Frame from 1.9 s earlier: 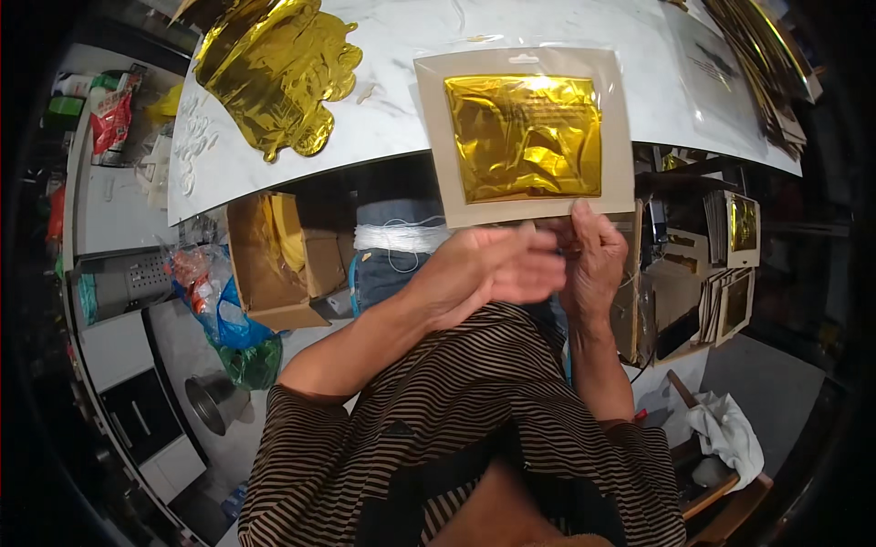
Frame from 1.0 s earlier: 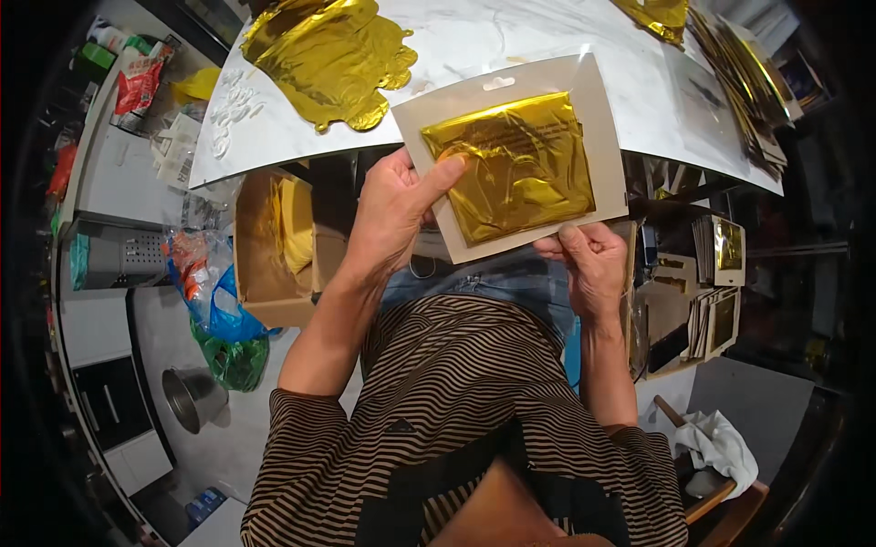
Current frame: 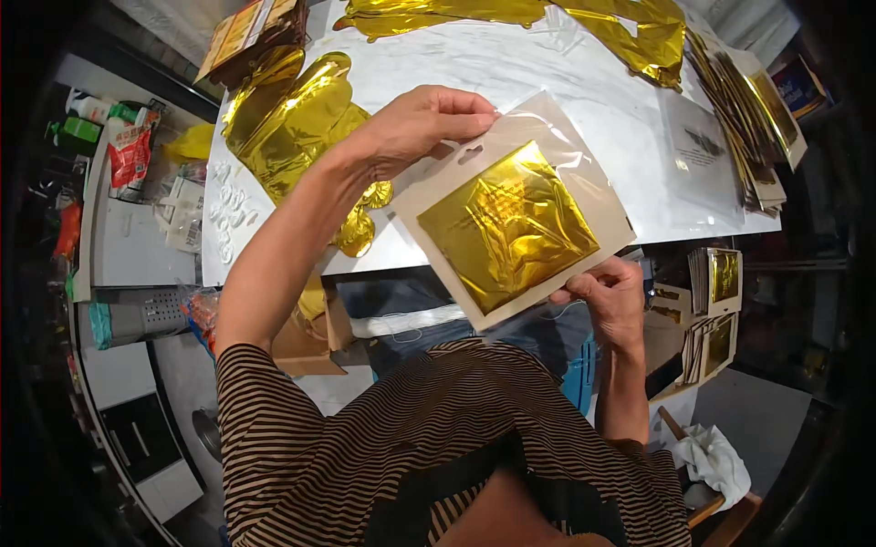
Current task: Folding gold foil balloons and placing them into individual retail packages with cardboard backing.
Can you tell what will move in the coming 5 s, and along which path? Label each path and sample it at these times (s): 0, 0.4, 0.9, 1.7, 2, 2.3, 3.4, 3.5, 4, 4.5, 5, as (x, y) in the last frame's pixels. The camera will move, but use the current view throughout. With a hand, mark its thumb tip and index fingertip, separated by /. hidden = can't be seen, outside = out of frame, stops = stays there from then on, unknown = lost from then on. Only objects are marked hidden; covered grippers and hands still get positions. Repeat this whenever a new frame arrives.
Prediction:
cardboard-backed clear package with folded gold balloon: (509, 219) (526, 189) (525, 183) (510, 175) (514, 179) (512, 179) (475, 157) (483, 158) (483, 154) stops
thin clear plastic straw: hidden hidden hidden hidden hidden hidden hidden hidden hidden (603, 107) (573, 197)
left hand: (491, 124)/(502, 129) (474, 107)/(497, 100) (479, 100)/(495, 97) (486, 88)/(502, 97) (479, 83)/(492, 100) (488, 94)/(495, 116) (465, 84)/(457, 88) (466, 81)/(463, 74) unknown
right hand: (565, 279)/(563, 279) (584, 241)/(580, 245) (581, 220)/(575, 224) (560, 239)/(559, 227) (570, 234)/(570, 234) (573, 231)/(574, 231) (590, 108)/(593, 119) (588, 66)/(600, 72) (586, 57)/(590, 56) (616, 123)/(623, 118) (598, 217)/(597, 207)

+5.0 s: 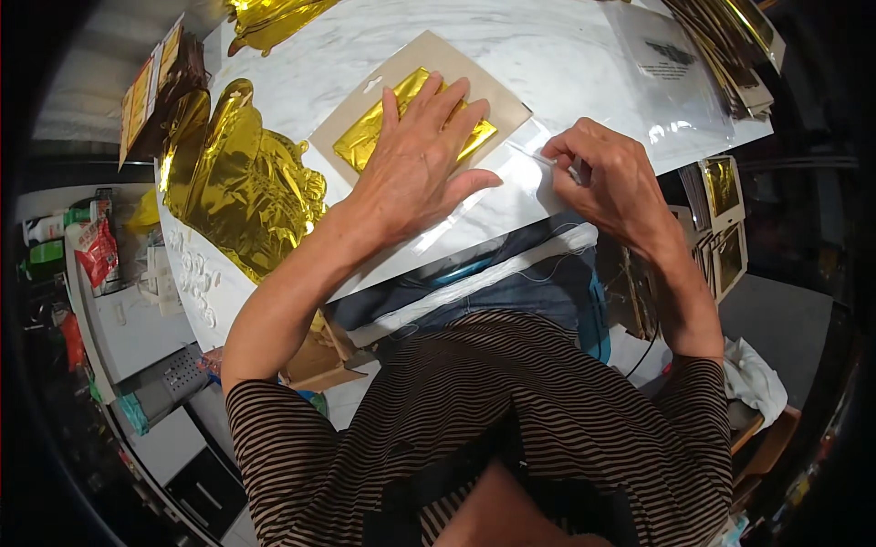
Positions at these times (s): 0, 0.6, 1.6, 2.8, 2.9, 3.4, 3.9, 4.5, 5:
cardboard-backed clear package with folded gold balloon: (416, 126) (417, 128) (419, 124) (419, 99) (414, 105) (444, 149) (452, 160) (458, 144) (463, 136)
left hand: (490, 180)/(482, 105) (476, 161)/(477, 101) (480, 162)/(499, 115) (476, 144)/(501, 93) (466, 141)/(477, 68) (452, 279)/(461, 218) (411, 237)/(410, 235) (499, 272)/(506, 183) (498, 283)/(498, 192)
right hand: (566, 169)/(562, 157) (554, 159)/(554, 150) (532, 137)/(530, 125) (555, 293)/(538, 280) (589, 258)/(584, 247) (558, 233)/(532, 182) (558, 186)/(566, 183) (562, 167)/(578, 156) (536, 76)/(545, 44)

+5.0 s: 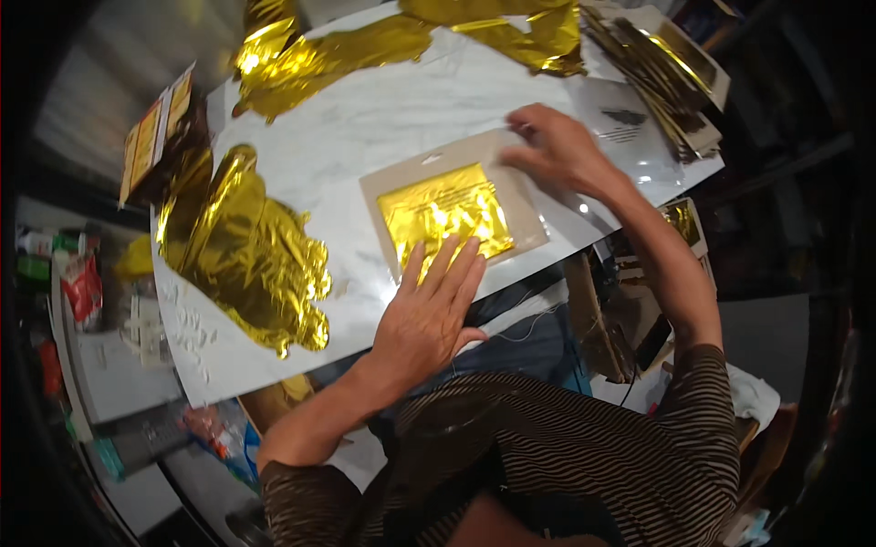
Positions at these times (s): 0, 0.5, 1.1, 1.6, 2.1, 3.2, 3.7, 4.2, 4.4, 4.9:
cardboard-backed clear package with folded gold balloon: (446, 212) (525, 104) (676, 53) (680, 46) stops
gold foil letter A balloon: (520, 34) (520, 34) (520, 34) (520, 34) (506, 19) outside outside outside (411, 25) (422, 177)
left hand: (484, 341)/(480, 260) (454, 322)/(432, 263) (455, 302)/(435, 250) (448, 306)/(430, 255) (420, 182)/(425, 123) (509, 35)/(494, 13) (510, 47)/(495, 23) outside (353, 47)/(382, 27) (344, 132)/(312, 132)
right hand: (508, 155)/(515, 124) (609, 60)/(608, 65) (719, 67)/(732, 88) (502, 73)/(505, 54) (527, 49)/(528, 47) outside unknown

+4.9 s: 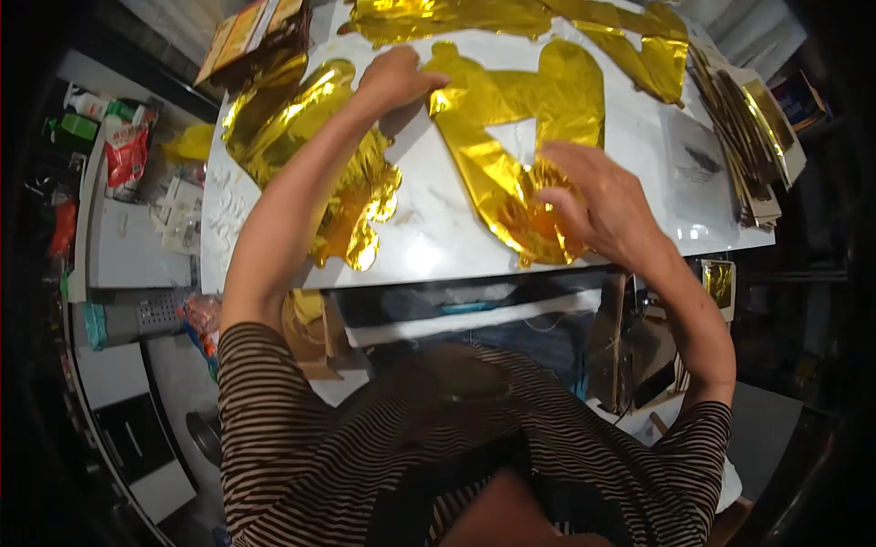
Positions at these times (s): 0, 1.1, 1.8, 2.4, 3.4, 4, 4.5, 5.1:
gold foil letter A balloon: (517, 144) (539, 145) (531, 137) (546, 153) (553, 146) (548, 149) (541, 161) (527, 161)
left hand: (449, 82)/(416, 73) (490, 90)/(466, 87) (499, 39)/(482, 15) (463, 157)/(462, 93) (434, 95)/(433, 83) (395, 86)/(429, 71) (424, 152)/(436, 119) (426, 125)/(427, 100)
right hand: (543, 198)/(549, 162) (547, 202)/(558, 158) (545, 203)/(556, 158) (570, 214)/(583, 167) (568, 208)/(582, 167) (573, 212)/(585, 169) (576, 204)/(587, 158) (552, 77)/(557, 55)

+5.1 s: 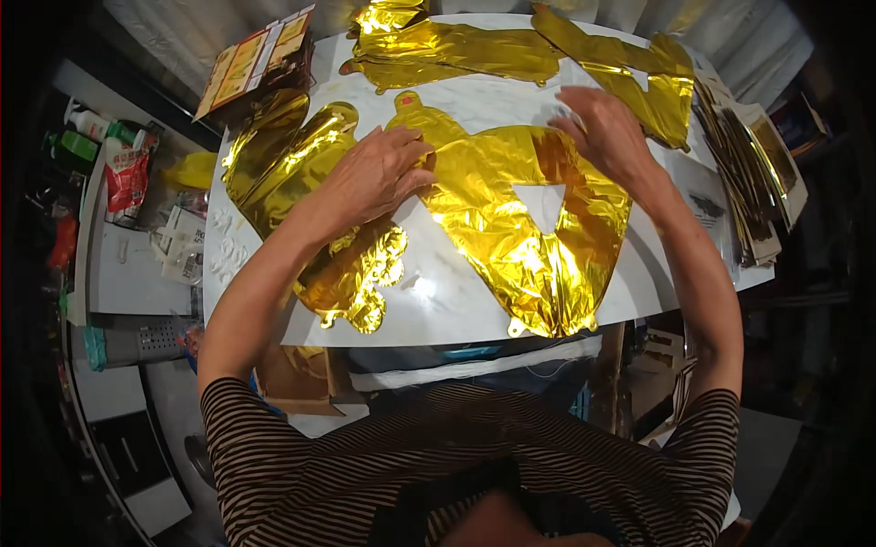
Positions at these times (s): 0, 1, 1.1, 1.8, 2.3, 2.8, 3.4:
left hand: (430, 179)/(430, 151) (496, 60)/(490, 59) stops
right hand: (559, 125)/(564, 101) (526, 60)/(535, 61) (526, 57)/(533, 58) (544, 36)/(541, 29) (528, 74)/(532, 71) (518, 62)/(531, 63) (517, 55)/(524, 38)

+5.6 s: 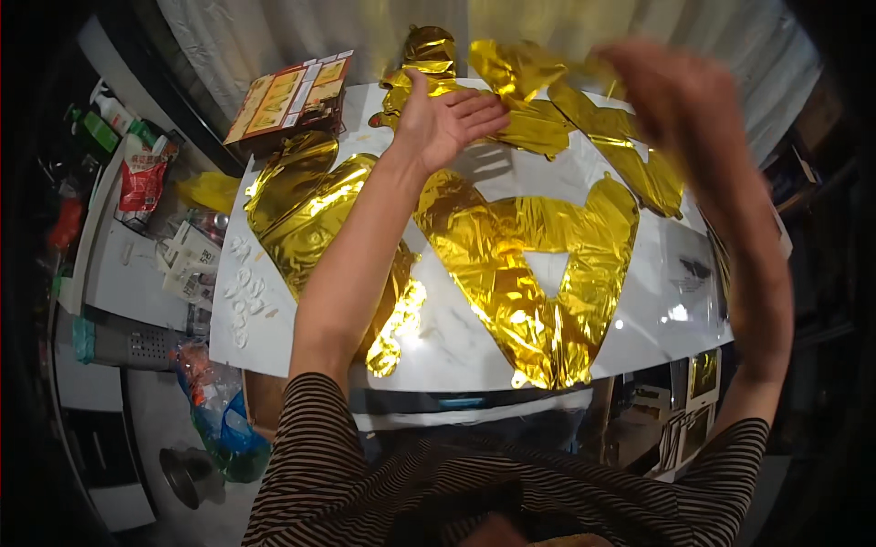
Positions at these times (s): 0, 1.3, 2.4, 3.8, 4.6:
long gold foil letter balloon: (520, 68) (565, 279) (567, 290) (574, 262) (554, 274)
left hand: (415, 62)/(479, 93) (510, 164)/(507, 160) (526, 170)/(522, 164) (544, 208)/(538, 183) (339, 199)/(347, 188)
right hand: (641, 89)/(613, 68) (551, 375)/(540, 358) (556, 399)/(548, 371) (524, 411)/(531, 365) (500, 379)/(492, 346)

